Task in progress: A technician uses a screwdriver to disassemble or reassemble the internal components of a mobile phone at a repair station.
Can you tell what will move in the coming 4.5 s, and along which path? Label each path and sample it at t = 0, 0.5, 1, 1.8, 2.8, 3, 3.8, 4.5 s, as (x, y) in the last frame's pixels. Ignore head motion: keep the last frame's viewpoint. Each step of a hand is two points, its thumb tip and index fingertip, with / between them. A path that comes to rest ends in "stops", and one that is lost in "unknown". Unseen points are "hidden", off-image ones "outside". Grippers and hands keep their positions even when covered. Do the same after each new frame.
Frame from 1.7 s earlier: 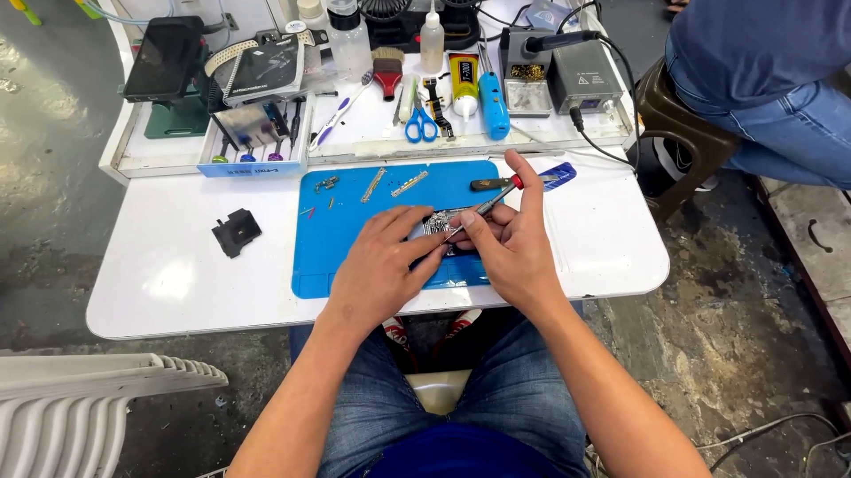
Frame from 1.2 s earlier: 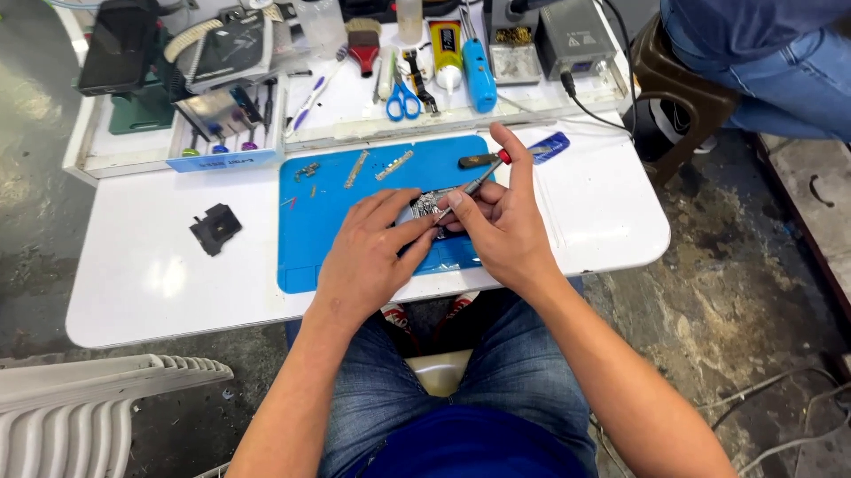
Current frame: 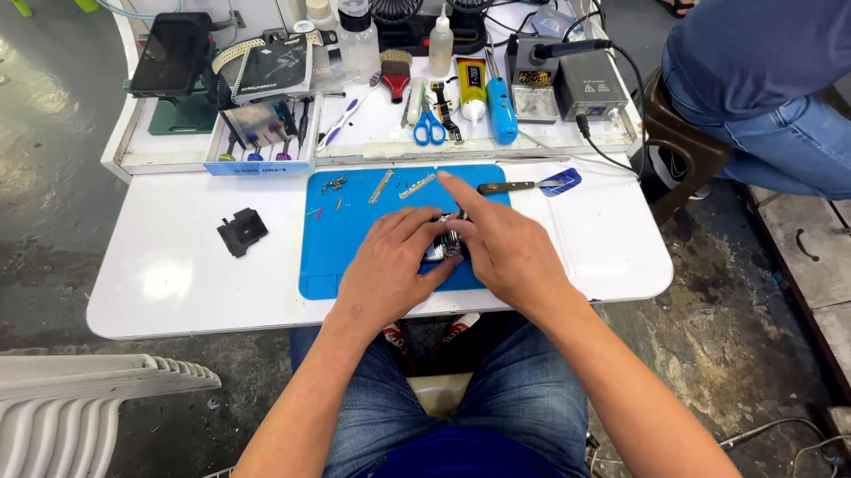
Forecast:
red-capped precision screwdriver: (459, 216) (467, 214) (418, 188) (342, 149) (487, 159) (483, 168) (482, 171) (478, 173)
left hand: (458, 261)/(449, 227) (458, 267)/(450, 237) (448, 266)/(442, 233) (450, 259)/(438, 237) (328, 206)/(327, 202) (323, 202)/(323, 197) (431, 223)/(432, 226) (440, 227)/(436, 230)
right hand: (456, 223)/(445, 175) (460, 216)/(453, 174) (467, 216)/(455, 176) (332, 174)/(331, 102) (471, 153)/(456, 145) (468, 162)/(455, 153) stops

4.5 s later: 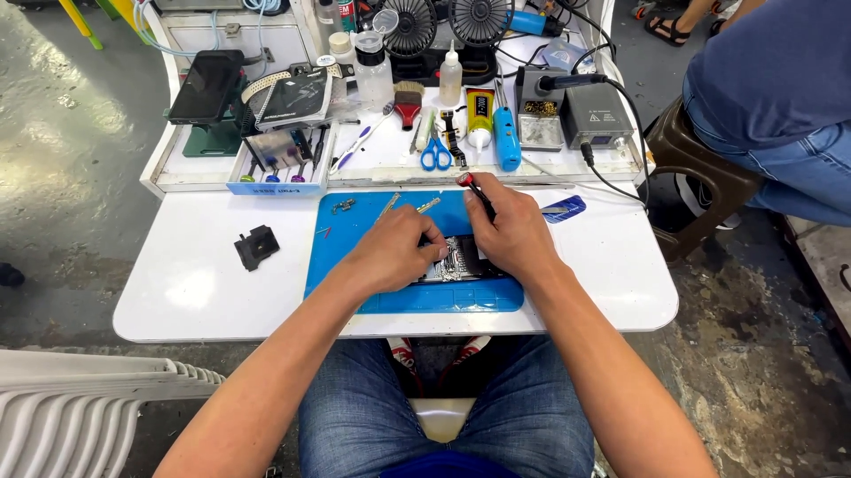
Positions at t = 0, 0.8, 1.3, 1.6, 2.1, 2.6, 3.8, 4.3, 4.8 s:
red-capped precision screwdriver: (483, 199) (511, 187) (493, 204) (490, 217) (484, 218) stops
left hand: (444, 250)/(441, 252) (435, 244)/(436, 243) (428, 252)/(435, 240) (428, 255)/(436, 241) (434, 281)/(436, 261) stops
right hand: (473, 192)/(464, 182) (500, 169)/(481, 178) (507, 181)/(481, 197) (480, 216)/(511, 173) (472, 221)/(497, 179) stops

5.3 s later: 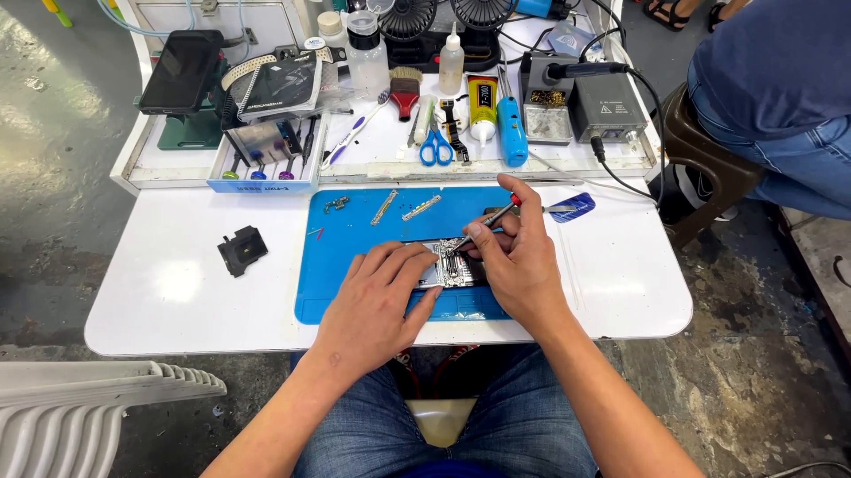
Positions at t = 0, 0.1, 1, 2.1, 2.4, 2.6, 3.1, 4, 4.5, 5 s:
red-capped precision screwdriver: (485, 223) (486, 223) (485, 223) (517, 214) (519, 211) (475, 192) (355, 176) (488, 235) (482, 240) (480, 243)
right hand: (477, 224)/(502, 180) (475, 224)/(502, 179) (476, 225)/(503, 180) (506, 213)/(549, 169) (505, 215)/(555, 168) (451, 199)/(505, 139) (343, 191)/(352, 134) (478, 243)/(522, 183) (464, 249)/(507, 186) (463, 255)/(505, 190)

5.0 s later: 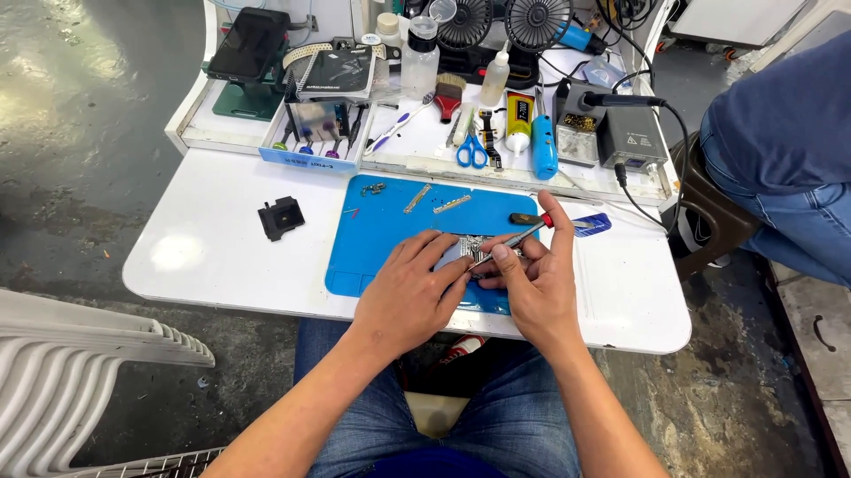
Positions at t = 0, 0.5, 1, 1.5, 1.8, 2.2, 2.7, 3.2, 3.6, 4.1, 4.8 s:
red-capped precision screwdriver: (515, 240) (528, 228) (511, 225) (483, 230) (476, 234) (481, 235) (486, 233) (420, 176) (392, 168) (400, 164) (399, 168)
left hand: (469, 275)/(472, 262) (471, 279)/(472, 262) (470, 280)/(471, 263) (469, 287)/(470, 263) (462, 288)/(466, 266) (459, 277)/(460, 263) (464, 279)/(466, 263) (464, 284)/(469, 264) (463, 285)/(458, 276) stops
right hand: (498, 249)/(543, 196) (517, 230)/(563, 188) (500, 228)/(538, 181) (473, 238)/(479, 189) (476, 225)/(467, 188) (475, 223)/(475, 183) (481, 226)/(482, 186) (404, 192)/(421, 125) (377, 187)/(387, 123) (386, 183)/(404, 120) (381, 184)/(403, 118)

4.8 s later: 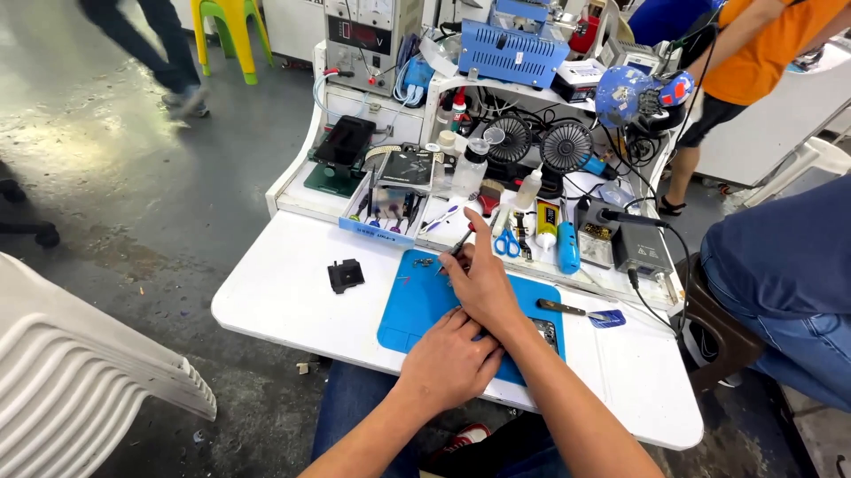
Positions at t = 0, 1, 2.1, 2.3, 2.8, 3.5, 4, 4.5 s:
red-capped precision screwdriver: (459, 244) (541, 323) (544, 321) (544, 322) (561, 311) (542, 311) (519, 306) (516, 304)
left hand: (501, 350)/(497, 342) (500, 349)/(500, 337) (499, 349)/(500, 338) (500, 349)/(501, 337) (500, 346)/(501, 331) (505, 345)/(500, 318) stops
right hand: (443, 255)/(466, 208) (528, 326)/(569, 290) (528, 325)/(563, 286) (528, 323)/(565, 285) (546, 314)/(594, 283) (529, 317)/(566, 278) (505, 312)/(515, 275) (515, 306)/(513, 276)

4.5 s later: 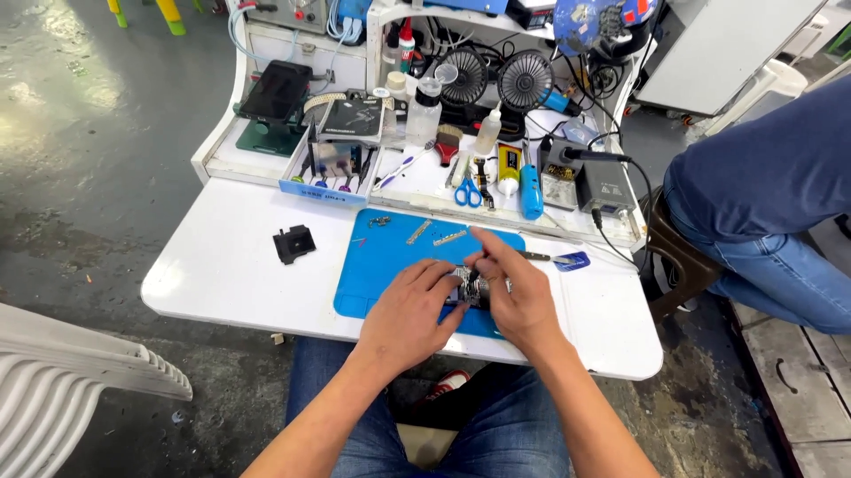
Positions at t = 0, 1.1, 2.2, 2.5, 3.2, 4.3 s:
red-capped precision screwdriver: (476, 260) (484, 277) (496, 261) (508, 257) (537, 251) (528, 267)
left hand: (468, 306)/(461, 279) (470, 308)/(470, 277) (470, 309)/(464, 282) (465, 307)/(458, 277) (455, 302)/(455, 253) (451, 280)/(444, 243)
right hand: (476, 262)/(471, 231) (470, 284)/(488, 237) (489, 270)/(520, 224) (500, 270)/(535, 228) (528, 262)/(567, 229) (496, 271)/(491, 259)

